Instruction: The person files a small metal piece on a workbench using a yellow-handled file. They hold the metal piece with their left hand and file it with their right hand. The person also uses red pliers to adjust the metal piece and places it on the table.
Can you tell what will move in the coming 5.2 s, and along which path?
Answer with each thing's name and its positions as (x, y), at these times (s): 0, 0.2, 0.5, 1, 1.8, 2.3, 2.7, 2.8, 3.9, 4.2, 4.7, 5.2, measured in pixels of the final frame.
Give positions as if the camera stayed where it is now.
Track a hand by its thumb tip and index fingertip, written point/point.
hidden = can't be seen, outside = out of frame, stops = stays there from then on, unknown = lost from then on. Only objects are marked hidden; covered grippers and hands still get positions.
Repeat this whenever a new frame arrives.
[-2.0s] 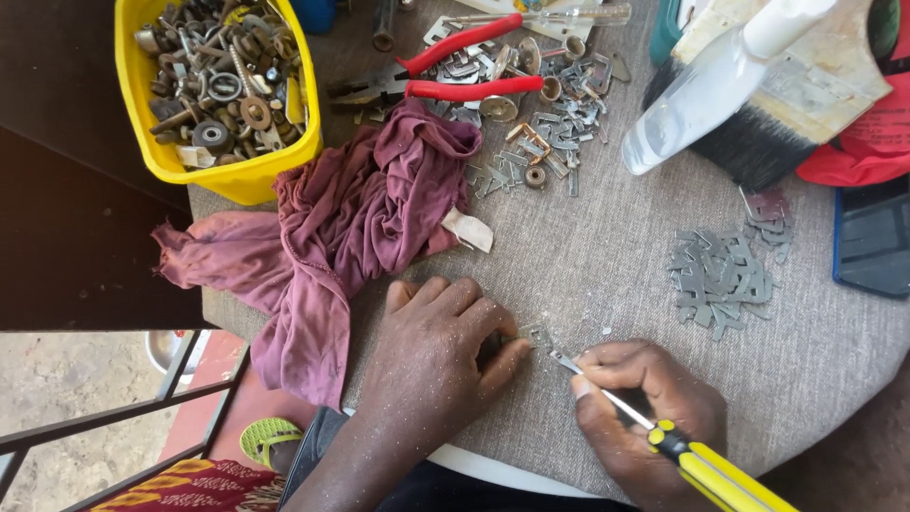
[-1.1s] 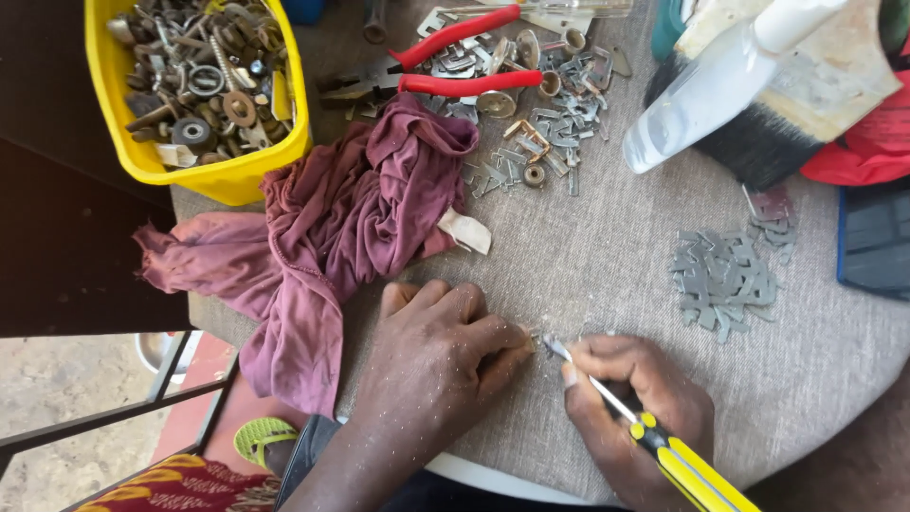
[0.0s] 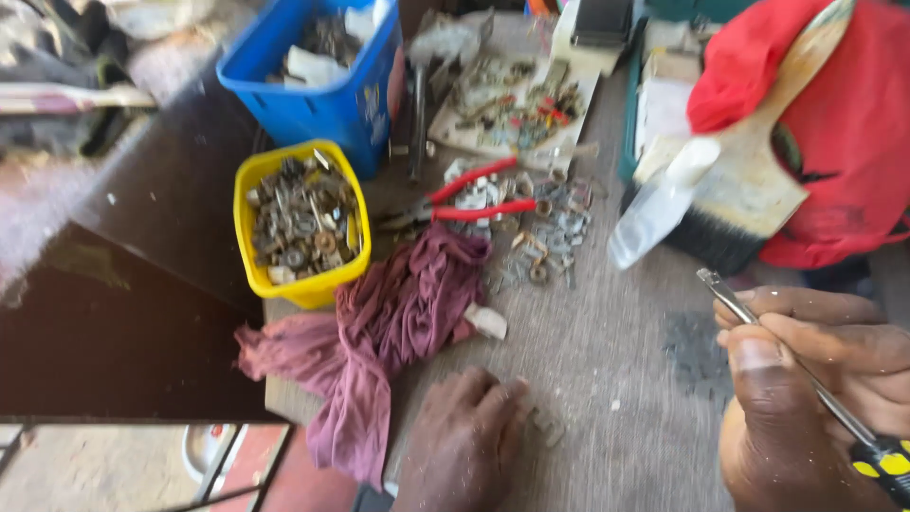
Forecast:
yellow-handled flat screwdriver: (864, 438) (773, 464) (741, 500) (700, 387) (599, 409) (559, 392) stops
red-handled pliers: (445, 205) (445, 205) (445, 205) (445, 205) (445, 205) (445, 205) (435, 172) (432, 166) (586, 353) (622, 397) (545, 415) (534, 418)
small thin metal piece: (542, 424) (545, 396) (548, 398) (542, 392) (516, 384) (483, 361) (479, 354) (477, 360) (469, 336) (462, 332) (445, 330) (442, 327)
left hand: (524, 405)/(520, 397) (548, 407)/(527, 391) (567, 419)/(537, 383) (541, 402)/(524, 400) (518, 395)/(509, 387) (483, 370)/(480, 360) (475, 363)/(477, 349) (477, 364)/(478, 358) (465, 350)/(471, 335) (463, 350)/(468, 340) (440, 340)/(451, 339) (423, 339)/(444, 328)
right hand: (755, 328)/(767, 350) (652, 396)/(653, 390) (630, 439)/(633, 429) (594, 395)/(601, 406) (612, 360)/(599, 337) (525, 232)/(516, 219) (456, 181)/(467, 186) (457, 166)/(463, 175) unknown

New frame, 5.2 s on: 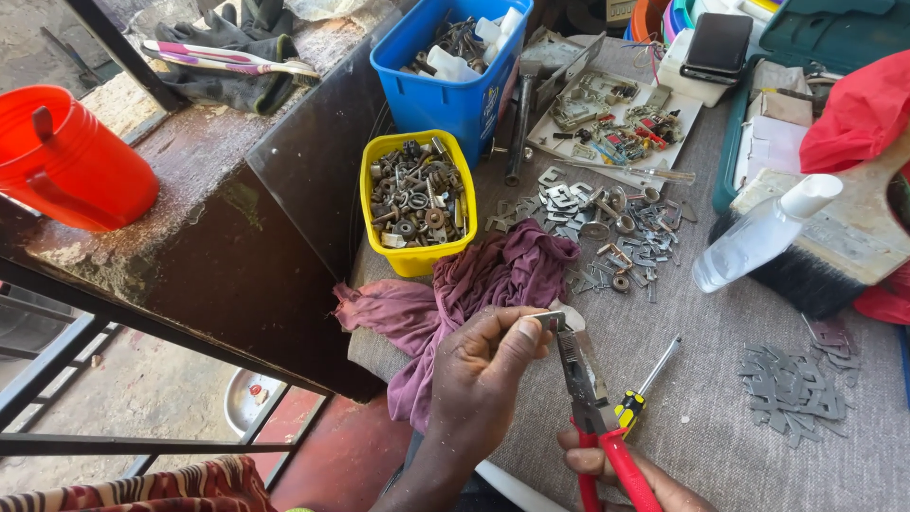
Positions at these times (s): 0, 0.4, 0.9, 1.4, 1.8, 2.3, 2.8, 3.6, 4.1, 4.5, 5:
red-handled pliers: (599, 430) (601, 434) (593, 427) (596, 428) (621, 445) (638, 439) (677, 459) (645, 431) (650, 420) (668, 430) (664, 431)
small thin metal piece: (547, 319) (552, 316) (554, 324) (530, 309) (543, 327) (559, 329) (564, 376) (541, 372) (545, 375) (543, 391) (541, 376)
left hand: (532, 325)/(546, 321) (538, 328)/(542, 312) (545, 325)/(552, 311) (521, 322)/(522, 287) (546, 335)/(542, 321) (561, 337)/(562, 326) (563, 384)/(556, 376) (544, 384)/(534, 385) (550, 390)/(535, 391) (556, 395)/(528, 398) (563, 397)/(527, 381)
right hand: (602, 504)/(567, 454) (581, 482)/(554, 464) (582, 445)/(565, 434) (586, 483)/(580, 450) outside/(593, 480) outside/(616, 485) outside/(676, 506) (664, 506)/(654, 417) (663, 502)/(650, 407) (666, 492)/(672, 407) (664, 497)/(675, 411)

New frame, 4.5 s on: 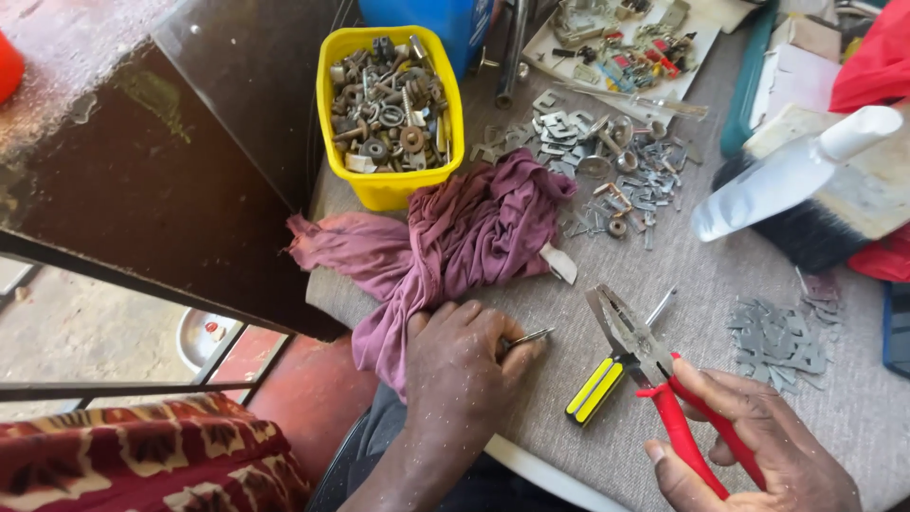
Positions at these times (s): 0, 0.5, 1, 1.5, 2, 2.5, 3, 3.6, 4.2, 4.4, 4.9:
yellow-handled flat screwdriver: (614, 366) (614, 366) (614, 366) (614, 366) (614, 366) (649, 376) (669, 395) (833, 452) (798, 498) (836, 488) (793, 493)
red-handled pliers: (663, 381) (655, 381) (667, 372) (585, 222) (545, 208) stops
small thin metal piece: (530, 337) (529, 321) (538, 307) (534, 306) (532, 292) (588, 317) (559, 325) (643, 381) (647, 373) (650, 376) (649, 366)
left hand: (544, 341)/(513, 344) (552, 344)/(514, 326) (540, 323)/(521, 332) (530, 312)/(525, 313) (521, 305)/(520, 310) (577, 337)/(582, 320) (583, 370)/(586, 344) (631, 382)/(620, 383) (635, 382)/(634, 377) stops
right hand: (657, 445)/(676, 360) (653, 448)/(675, 362) (664, 433)/(689, 360) (579, 258)/(593, 209) (637, 314)/(605, 280) (665, 364)/(650, 356) (678, 400)/(654, 384) (786, 442)/(807, 421) (707, 441)/(725, 432) (732, 430)/(740, 421) (699, 428)/(721, 441)

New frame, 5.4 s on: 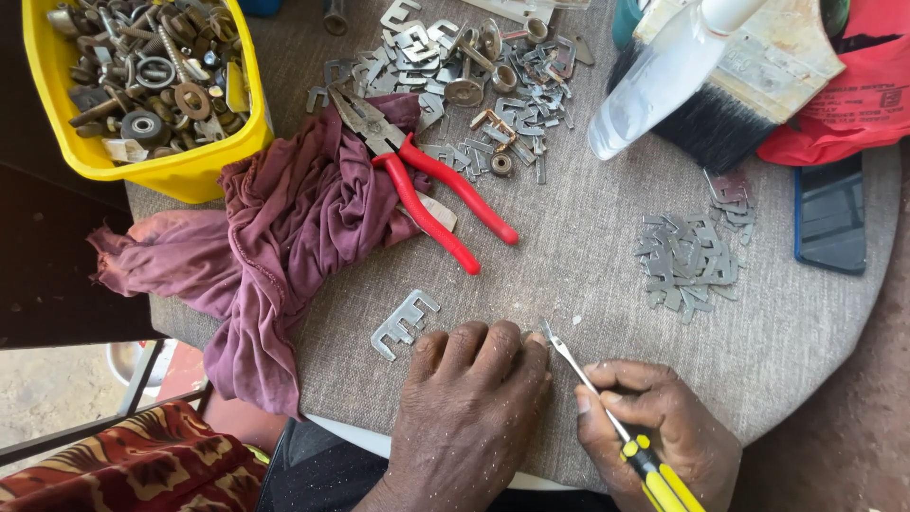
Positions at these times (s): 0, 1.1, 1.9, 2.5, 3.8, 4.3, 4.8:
yellow-handled flat screwdriver: (643, 458) (646, 435) (637, 460) (641, 439) (642, 462) (645, 450) (634, 431)
right hand: (578, 388)/(606, 414) (578, 371)/(593, 385) (574, 392)/(600, 410) (574, 380)/(595, 394) (571, 391)/(597, 409) (576, 380)/(596, 393) (569, 381)/(589, 390)

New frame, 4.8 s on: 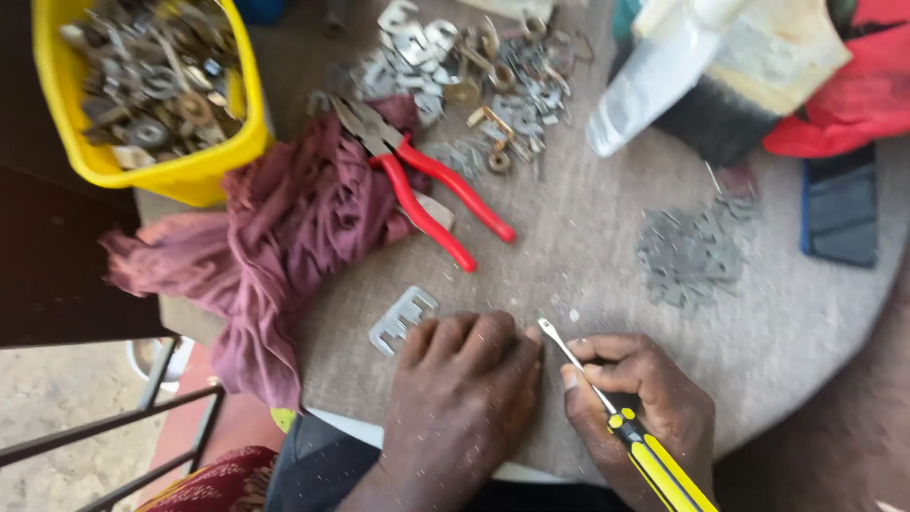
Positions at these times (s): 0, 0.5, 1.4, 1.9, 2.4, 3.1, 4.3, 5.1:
yellow-handled flat screwdriver: (631, 434) (639, 442) (693, 454) (641, 459) (630, 451) (623, 433) (611, 440) (621, 446)
small thin metal piece: (536, 329) (536, 331) (515, 343) (526, 345) (528, 346) stops
left hand: (535, 358)/(534, 340) (543, 362)/(541, 346) (544, 360)/(505, 379) (530, 356)/(502, 354) (537, 361)/(507, 340) stops
right hand: (567, 383)/(587, 393) (576, 387)/(595, 397) (605, 393)/(607, 371) (571, 401)/(571, 386) (559, 393)/(561, 382) (553, 378)/(551, 368) (555, 386)/(557, 382) (561, 385)/(559, 370)

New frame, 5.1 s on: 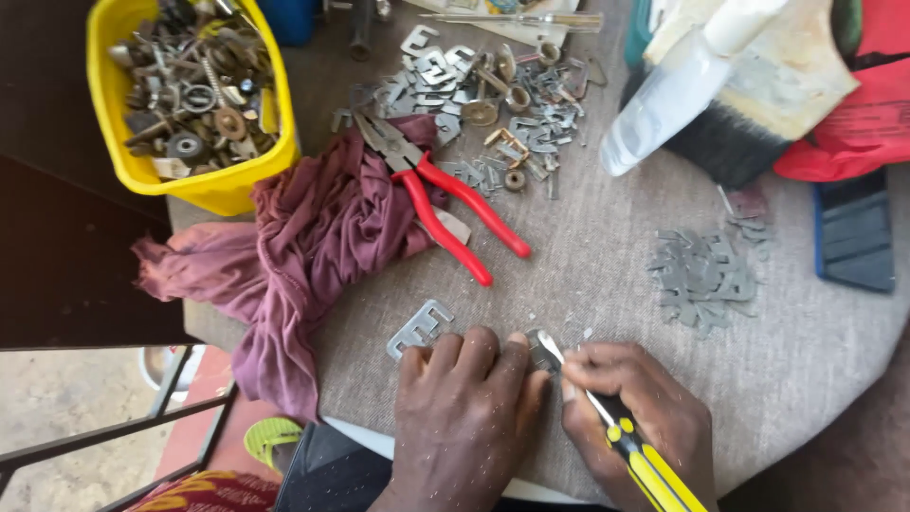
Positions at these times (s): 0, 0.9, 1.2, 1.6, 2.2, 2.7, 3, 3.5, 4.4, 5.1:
yellow-handled flat screwdriver: (628, 445) (879, 348) (654, 474) (628, 443) (630, 447) (596, 455) (659, 460) (644, 443) (635, 428) (648, 455)
small thin metal piece: (540, 351) (548, 351) (540, 334) (544, 327) (538, 331) (544, 334) (552, 335) (549, 332) (549, 331) hidden
left hand: (541, 359)/(515, 340) (526, 344)/(516, 354) (530, 335)/(504, 353) (522, 338)/(524, 335) (517, 329)/(500, 352) (513, 342)/(523, 335) (522, 322)/(514, 342) (536, 330)/(531, 339) (532, 340)/(527, 346) (528, 332)/(521, 344)
right hand: (569, 385)/(568, 370) (859, 384)/(844, 378) (585, 402)/(589, 390) (565, 386)/(571, 378) (569, 382)/(572, 375) (553, 388)/(552, 379) (590, 387)/(596, 384) (580, 383)/(586, 377) (584, 377)/(586, 373) (587, 400)/(587, 393)

